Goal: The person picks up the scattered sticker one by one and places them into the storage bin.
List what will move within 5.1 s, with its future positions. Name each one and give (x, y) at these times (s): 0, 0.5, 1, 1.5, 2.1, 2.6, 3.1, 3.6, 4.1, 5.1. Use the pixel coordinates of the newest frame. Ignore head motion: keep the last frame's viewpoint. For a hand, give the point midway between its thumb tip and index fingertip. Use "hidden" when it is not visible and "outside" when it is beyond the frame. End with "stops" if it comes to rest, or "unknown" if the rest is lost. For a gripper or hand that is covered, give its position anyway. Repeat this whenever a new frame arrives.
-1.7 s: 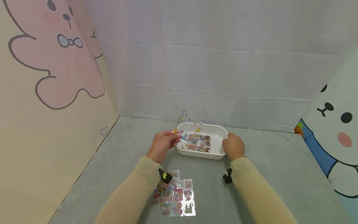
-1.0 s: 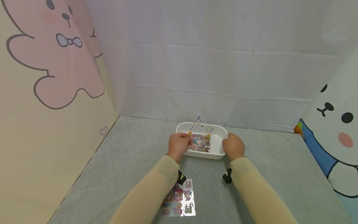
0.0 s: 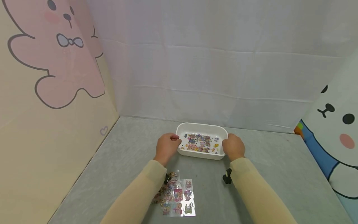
clear sticker sheet with dense orange and brown figures: (168, 187) (168, 187) (168, 187) (168, 187) (168, 187) (168, 187) (164, 185) (164, 186) (164, 186) (160, 185)
left hand: (179, 140) (167, 147) (155, 158) (153, 170) (155, 177) (155, 178) (153, 177) (154, 178) (152, 180) (149, 178)

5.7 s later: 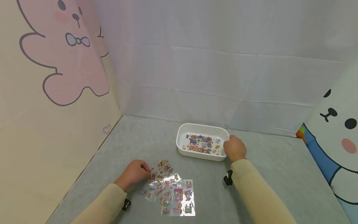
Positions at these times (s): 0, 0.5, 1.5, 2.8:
clear sticker sheet with dense orange and brown figures: (163, 175) (167, 167) (174, 154) (198, 136)
left hand: (148, 175) (153, 171) (164, 159) (193, 137)

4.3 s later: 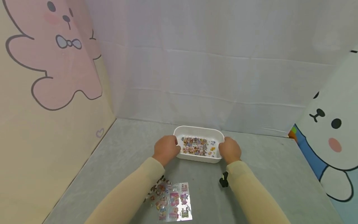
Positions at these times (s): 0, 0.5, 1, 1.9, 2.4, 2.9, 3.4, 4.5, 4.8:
clear sticker sheet with small blue and red figures: (157, 191) (157, 191) (157, 191) (157, 191) (157, 191) (156, 190) (157, 192) (154, 188) (154, 182)
left hand: (175, 147) (165, 155) (155, 166) (155, 178) (153, 179) (153, 179) (151, 178) (148, 174) (146, 169)

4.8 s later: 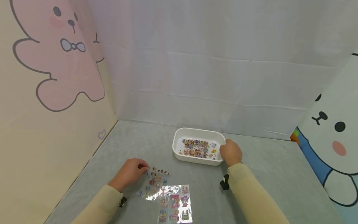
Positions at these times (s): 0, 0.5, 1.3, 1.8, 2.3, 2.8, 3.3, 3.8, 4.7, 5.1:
clear sticker sheet with small blue and red figures: (154, 184) (157, 178) (166, 169) (175, 159) (186, 153) (192, 147) (195, 143) (197, 141) (197, 145) (196, 146)
left hand: (147, 170) (149, 165) (158, 155) (166, 146) (176, 141) (182, 137) (187, 133) (189, 129) (191, 135) (191, 137)

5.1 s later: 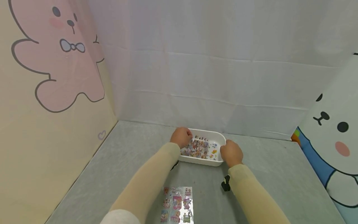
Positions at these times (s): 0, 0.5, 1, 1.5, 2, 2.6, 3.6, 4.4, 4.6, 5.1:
left hand: (191, 138) (187, 136) (187, 139) (189, 145) (177, 155) (160, 174) (165, 191) (164, 197) stops

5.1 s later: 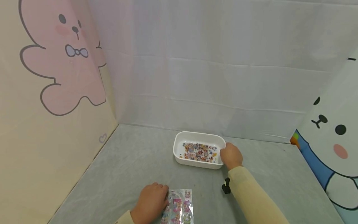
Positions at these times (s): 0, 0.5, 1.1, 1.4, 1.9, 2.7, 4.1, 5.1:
clear sticker sheet with large pink designs: (177, 207) (177, 207) (176, 207) (174, 207) (172, 204) (176, 201) (181, 192) (189, 162)
left hand: (166, 200) (167, 199) (166, 197) (163, 195) (159, 196) (162, 191) (169, 183) (175, 156)

